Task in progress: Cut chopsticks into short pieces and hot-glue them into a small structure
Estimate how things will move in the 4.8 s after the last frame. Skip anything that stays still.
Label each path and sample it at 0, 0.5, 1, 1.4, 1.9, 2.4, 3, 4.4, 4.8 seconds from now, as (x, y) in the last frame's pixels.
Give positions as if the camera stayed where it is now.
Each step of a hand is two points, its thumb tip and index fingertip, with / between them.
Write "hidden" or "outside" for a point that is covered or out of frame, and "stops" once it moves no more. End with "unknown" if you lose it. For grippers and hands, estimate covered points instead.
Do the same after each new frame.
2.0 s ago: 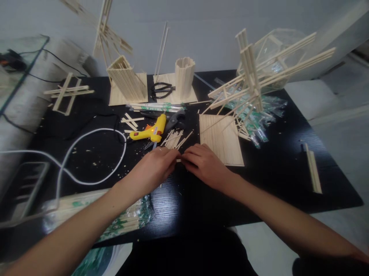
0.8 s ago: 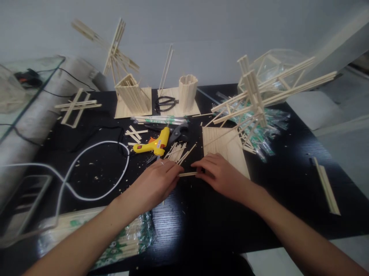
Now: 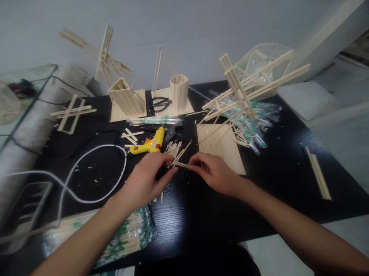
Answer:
glued strip of short chopstick pieces: (182, 165) (181, 165) (178, 164) (180, 166) (180, 166) (181, 167) (181, 164) (177, 177) (179, 171)
left hand: (173, 169)/(174, 161) (168, 163)/(169, 166) (165, 160)/(165, 165) (167, 163)/(168, 166) (168, 163)/(168, 168) (168, 164)/(168, 171) (159, 157)/(159, 160) (173, 171)/(182, 166) (179, 177)/(180, 170)
right hand: (190, 167)/(190, 168) (190, 167)/(189, 167) (189, 166)/(190, 169) (188, 167)/(190, 170) (188, 168)/(188, 171) (187, 168)/(188, 172) (189, 166)/(189, 169) (186, 176)/(184, 172) (187, 172)/(185, 168)

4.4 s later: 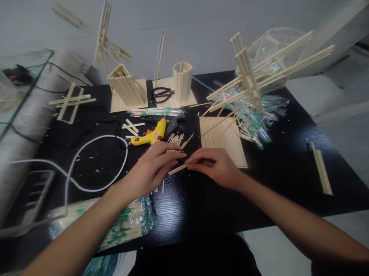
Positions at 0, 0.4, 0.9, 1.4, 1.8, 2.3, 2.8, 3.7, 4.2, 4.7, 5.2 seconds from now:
yellow hot glue gun: (156, 133) (156, 133) (156, 133) (156, 133) (156, 133) (156, 133) (156, 133) (156, 136) (144, 129) (146, 130) (149, 132)
glued strip of short chopstick pieces: (178, 169) (181, 163) (180, 168) (182, 166) (185, 159) (152, 130) (135, 133) hidden hidden hidden hidden
short chopstick piece: hidden hidden hidden hidden hidden (172, 163) (172, 163) (172, 163) (172, 163) (172, 165) (175, 173)
plastic pack of wrapped chopsticks: (105, 223) (105, 223) (105, 223) (105, 223) (105, 223) (105, 223) (104, 212) (98, 214) stops
left hand: (174, 162)/(184, 158) (180, 169)/(181, 162) (177, 163)/(177, 165) (171, 155)/(168, 162) (179, 167)/(183, 154) (148, 137)/(148, 134) (132, 134)/(132, 135) (150, 146)/(155, 134) (150, 139)/(144, 130) (154, 137)/(147, 134) (156, 138)/(149, 135)
right hand: (188, 168)/(185, 164) (189, 164)/(187, 160) (187, 165)/(187, 165) (190, 157)/(188, 162) (190, 159)/(187, 158) (190, 165)/(191, 158) (187, 167)/(193, 162) (187, 165)/(190, 157) (190, 157)/(187, 160) (178, 179)/(168, 168) (182, 180)/(173, 176)

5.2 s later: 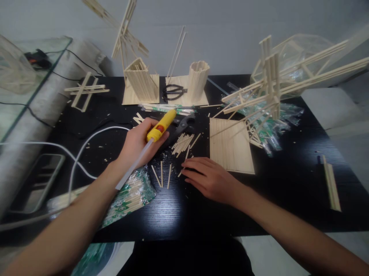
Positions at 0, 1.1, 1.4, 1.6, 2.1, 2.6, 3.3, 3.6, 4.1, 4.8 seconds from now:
yellow hot glue gun: (161, 127) (176, 148) (180, 151) (182, 154) (182, 155) (181, 154) (180, 154) (179, 151) (173, 142) (176, 145)
short chopstick piece: (187, 154) (186, 165) (185, 165) (186, 165) (185, 166) (187, 173) (184, 170) (186, 170) stops
short chopstick piece: (195, 141) (195, 141) (195, 141) (195, 141) (195, 141) (195, 141) (195, 141) (195, 141) (195, 142) (190, 154)
plastic pack of wrapped chopsticks: (108, 202) (113, 209) stops
left hand: (166, 134)/(160, 131) (179, 156)/(177, 153) (180, 162)/(178, 155) (181, 164)/(178, 157) (180, 163)/(178, 157) (181, 163)/(177, 157) (181, 163)/(177, 156) (179, 161)/(176, 155) (176, 153)/(171, 147) (180, 155)/(175, 148)
right hand: (188, 178)/(180, 174) (186, 189)/(183, 184) (186, 186)/(183, 185) (187, 184)/(184, 187) (189, 184)/(183, 188) (189, 188)/(183, 180) (189, 184)/(181, 179) (188, 183)/(183, 178) (189, 167)/(189, 146) (188, 179)/(188, 165)

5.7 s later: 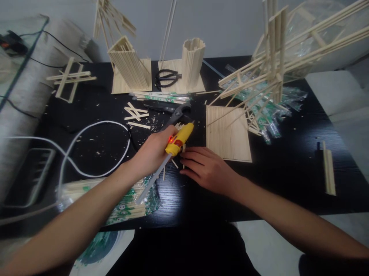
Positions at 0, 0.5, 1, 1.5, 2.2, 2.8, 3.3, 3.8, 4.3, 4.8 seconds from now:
yellow hot glue gun: (179, 140) (179, 141) (178, 141) (178, 141) (172, 137) (174, 139) (171, 135) (170, 136) (172, 137) (176, 140)
short chopstick piece: (184, 157) (183, 157) (183, 156) (182, 156) (176, 159) stops
left hand: (179, 148)/(175, 142) (178, 148)/(175, 143) (178, 151)/(174, 145) (179, 151)/(175, 145) (174, 147)/(168, 139) (172, 148)/(169, 142) (176, 145)/(174, 141) (173, 143)/(168, 140) (174, 146)/(170, 140) (177, 149)/(173, 142)
right hand: (182, 170)/(180, 165) (182, 172)/(180, 166) (183, 169)/(180, 169) (184, 166)/(180, 169) (183, 168)/(178, 168) (187, 165)/(182, 164) (188, 159)/(178, 151) (188, 158)/(180, 153) (189, 159)/(179, 155) (189, 161)/(181, 159)

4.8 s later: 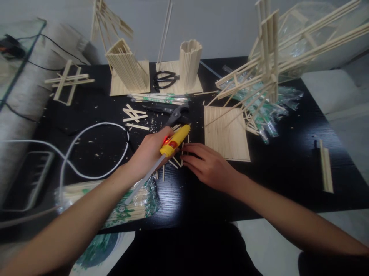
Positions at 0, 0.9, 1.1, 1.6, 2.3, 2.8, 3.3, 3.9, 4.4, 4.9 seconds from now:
left hand: (176, 150)/(172, 143) (178, 152)/(173, 145) (179, 152)/(173, 145) (175, 146)/(169, 140) (176, 146)/(170, 141) (177, 151)/(172, 144) (178, 150)/(172, 141) (183, 154)/(172, 140) (174, 157)/(172, 144) (175, 149)/(169, 140)
right hand: (188, 162)/(180, 160) (185, 168)/(179, 167) (186, 167)/(179, 168) (184, 166)/(179, 167) (183, 167)/(179, 167) (183, 165)/(179, 164) (186, 159)/(181, 148) (187, 153)/(185, 138) (193, 146)/(193, 135) (183, 164)/(180, 153)

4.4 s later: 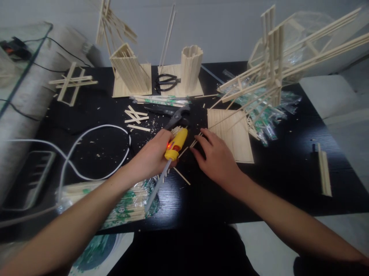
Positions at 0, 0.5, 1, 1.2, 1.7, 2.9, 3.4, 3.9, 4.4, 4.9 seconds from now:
short chopstick piece: (185, 151) (183, 155) (184, 157) (184, 156) (182, 156) (181, 156) (180, 156) (179, 156) (177, 158) (176, 160)
left hand: (175, 158)/(173, 146) (176, 151)/(170, 142) (177, 151)/(173, 140) (178, 151)/(174, 141) (178, 153)/(175, 144) (175, 153)/(168, 146) (175, 153)/(170, 145) (175, 152)/(170, 145) (176, 147)/(171, 143) (174, 149)/(174, 146)
right hand: (193, 148)/(193, 137) (184, 166)/(180, 154) (182, 170)/(179, 158) (184, 170)/(182, 158) (183, 168)/(179, 163) (183, 169)/(179, 163) (184, 169)/(180, 166) (179, 167)/(178, 166) (178, 168)/(178, 165) (178, 168)/(176, 165)

